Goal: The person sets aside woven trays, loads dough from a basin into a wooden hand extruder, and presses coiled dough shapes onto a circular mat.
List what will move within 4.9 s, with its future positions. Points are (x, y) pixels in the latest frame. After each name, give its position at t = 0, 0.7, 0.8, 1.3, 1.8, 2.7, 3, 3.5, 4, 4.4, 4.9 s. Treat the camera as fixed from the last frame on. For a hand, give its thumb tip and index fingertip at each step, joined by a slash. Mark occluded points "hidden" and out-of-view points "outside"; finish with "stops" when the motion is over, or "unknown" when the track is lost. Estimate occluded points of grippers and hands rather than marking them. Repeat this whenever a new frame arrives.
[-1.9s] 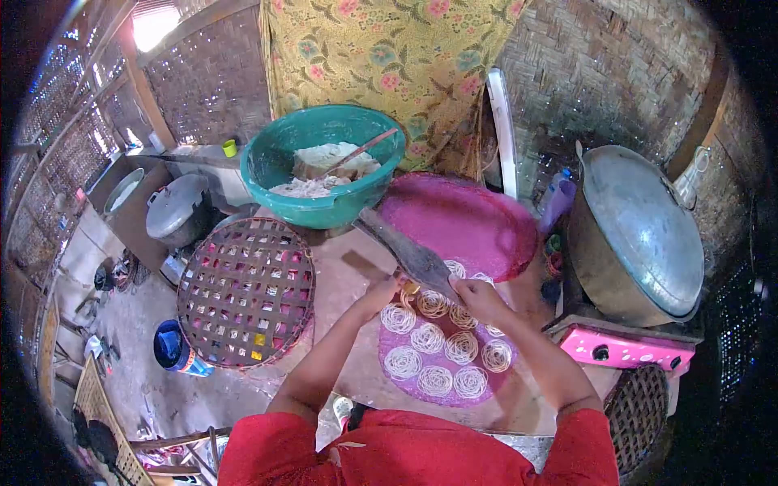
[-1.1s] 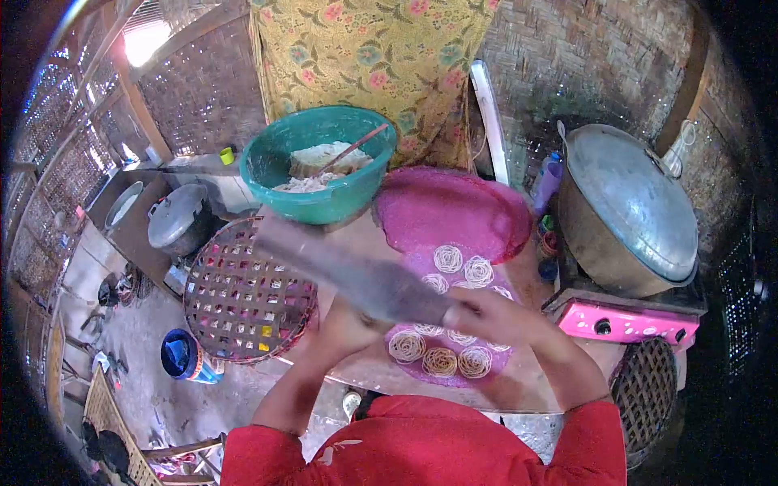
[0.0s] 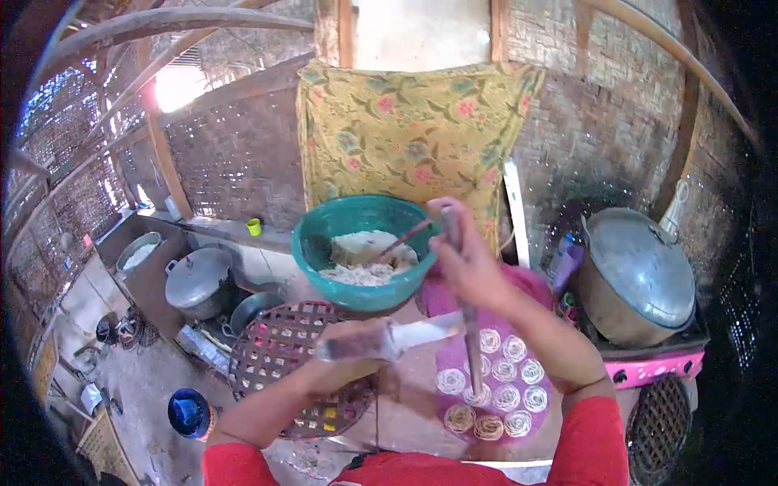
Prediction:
wooden extruder handle with brass barrel: (359, 344) (287, 209) (309, 213) (320, 224) (316, 221) (352, 219) (365, 197) (360, 191) (354, 191) (358, 190) (345, 186)
wooden extruder handle with white plunger: (468, 313) (323, 184) (337, 195) hidden hidden hidden hidden hidden hidden hidden hidden
wooden spatula: (402, 239) (384, 249) (389, 251) (353, 256) (347, 270) (423, 213) (414, 200) (396, 174) (401, 190) (392, 185) (398, 189)
scoop of white dough: hidden hidden hidden hidden hidden (377, 202) (387, 191) (368, 182) (360, 182) (366, 181) (351, 182)
left hand: (391, 354)/(395, 331) (305, 204)/(299, 198) (322, 210)/(315, 202) (334, 218)/(325, 214) (329, 212)/(320, 209) (364, 214)/(356, 201) (384, 204)/(380, 185) (366, 185)/(365, 181) (359, 189)/(360, 185) (372, 190)/(364, 182) (355, 184)/(350, 178)
right hand: (435, 241)/(439, 202) (389, 238)/(388, 227) (403, 243)/(398, 237) (369, 251)/(362, 244) (356, 267)/(358, 266) (421, 201)/(420, 211) (412, 193)/(411, 186) (414, 168)/(402, 152) (414, 192)/(408, 184) (401, 182)/(398, 177) (405, 193)/(400, 183)

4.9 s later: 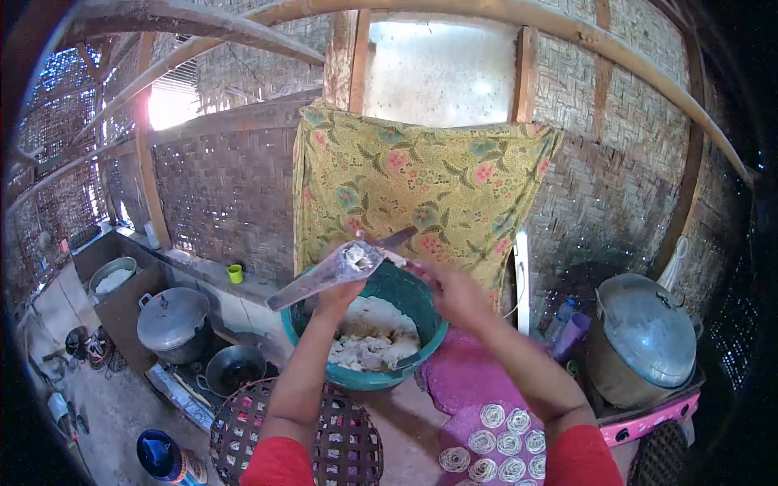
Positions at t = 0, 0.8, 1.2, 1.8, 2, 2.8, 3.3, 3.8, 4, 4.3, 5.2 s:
wooden extruder handle with brass barrel: (353, 261) (306, 281) (436, 412) outside outside (492, 413) (486, 420) (489, 415) (489, 411) (488, 419) (501, 403)
wooden extruder handle with white plunger: hidden (405, 372) (557, 407) (566, 465) (554, 460) (506, 401) (492, 406) (501, 404) (498, 397) (499, 406) (514, 393)
wooden spatula: (410, 265) (404, 327) stops
scoop of white dough: (360, 258) (415, 352) (451, 408) hidden hidden hidden hidden hidden hidden hidden hidden
left hand: (364, 261)/(358, 252) (316, 293)/(323, 295) (459, 418)/(453, 398) outside outside (478, 359)/(426, 363) (456, 367)/(445, 370) (462, 362)/(454, 359) (462, 354)/(449, 353) (459, 364)/(449, 364) (454, 399)/(457, 400)
right hand: (430, 281)/(423, 267) (442, 335)/(371, 354) (562, 410)/(548, 388) outside/(572, 443) (554, 483)/(558, 445) (521, 431)/(520, 435) (516, 422)/(512, 437) (526, 420)/(524, 433) (520, 417)/(524, 430) (521, 424)/(523, 436) (530, 413)/(531, 424)

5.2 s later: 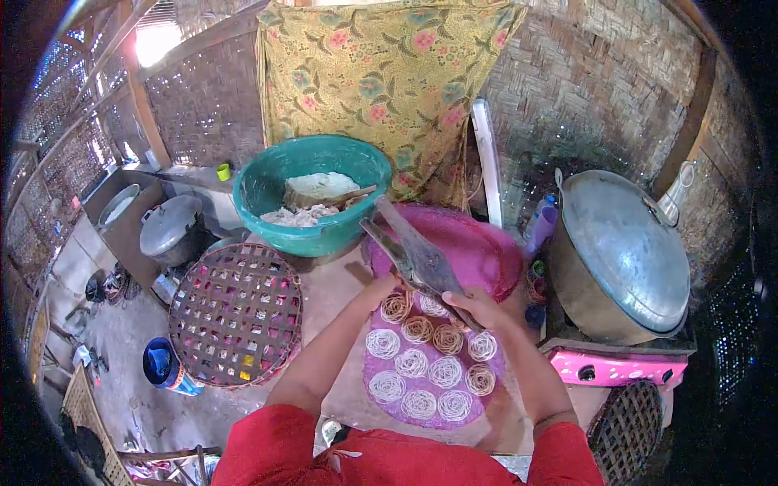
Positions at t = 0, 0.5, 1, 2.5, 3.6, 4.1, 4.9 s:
wooden extruder handle with brass barrel: (413, 273) (424, 265) (474, 301) (520, 322) (524, 325) (528, 324) (535, 328)
wooden extruder handle with white plunger: (430, 265) (442, 261) (503, 303) (548, 327) (552, 329) (558, 325) (567, 330)
left hand: (401, 280)/(406, 282) (387, 294)/(388, 288) (382, 299)/(390, 288) (406, 287)/(401, 282) (396, 290)/(391, 280) (384, 255)/(374, 249) (428, 219)/(428, 215)
right hand: (447, 294)/(453, 313) (454, 303)/(458, 311) (502, 354)/(495, 348) (537, 378)/(523, 366) (539, 382)/(530, 361) (542, 381)/(531, 359) (549, 386)/(542, 363)

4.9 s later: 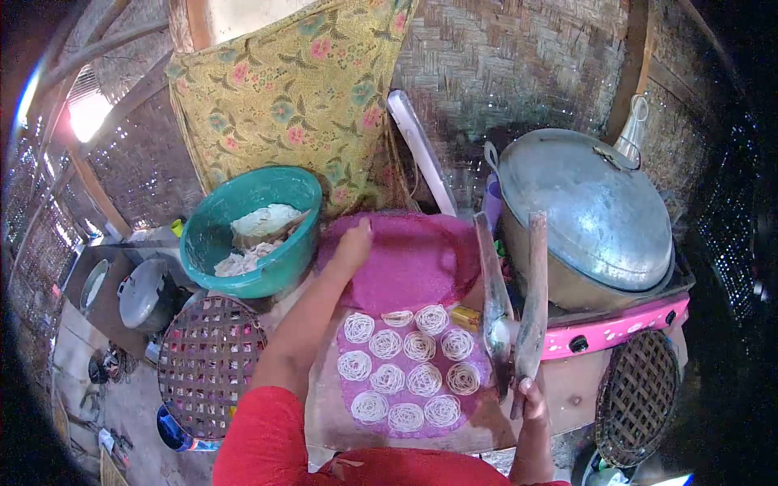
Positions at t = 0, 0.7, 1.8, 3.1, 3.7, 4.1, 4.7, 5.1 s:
wooden extruder handle with brass barrel: (497, 322) (528, 338) (554, 395) (560, 405) (561, 402) (401, 467) (374, 427) (361, 443)
wooden extruder handle with white plunger: (535, 316) (578, 332) (607, 393) (611, 407) (610, 405) (453, 442) (387, 409) (376, 424)
round pink mesh mat: (399, 261) (407, 289) (401, 366) (414, 398) (415, 401) (393, 405) stops
left hand: (366, 231)/(365, 226) (328, 303)/(327, 300) (424, 440)/(431, 429) (443, 457)/(441, 445) (451, 459)/(451, 448) (302, 404)/(380, 334) (298, 353)/(321, 356) (276, 359)/(297, 364)
right hand: (525, 383)/(517, 354) (551, 408)/(522, 369) (563, 462)/(539, 416) (566, 473)/(545, 421) (568, 472)/(546, 421) (495, 468)/(462, 458) (417, 421)/(422, 451) (404, 438)/(417, 473)

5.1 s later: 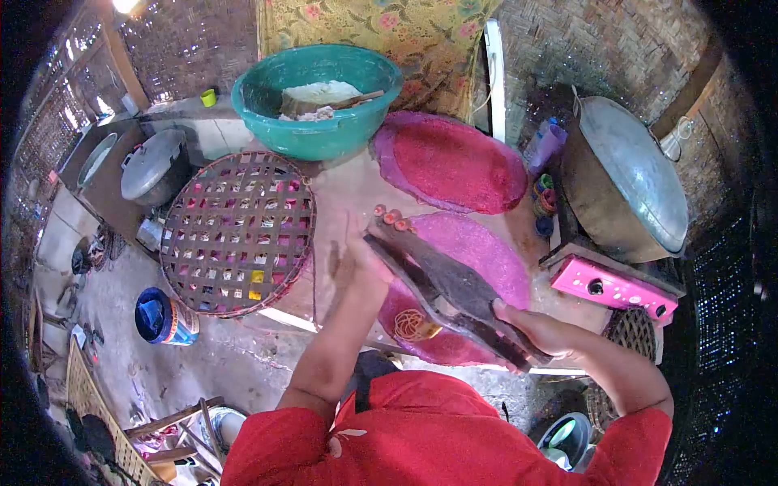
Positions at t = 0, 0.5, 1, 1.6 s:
wooden extruder handle with white plunger: (463, 288) (457, 292) (461, 282) (440, 274)
left hand: (346, 208)/(376, 214) (349, 212)/(376, 218) (366, 205)/(376, 218) (312, 154)/(332, 176)
right hand: (499, 301)/(493, 352) (496, 311)/(492, 359) (471, 272)/(441, 317) (469, 266)/(435, 308)

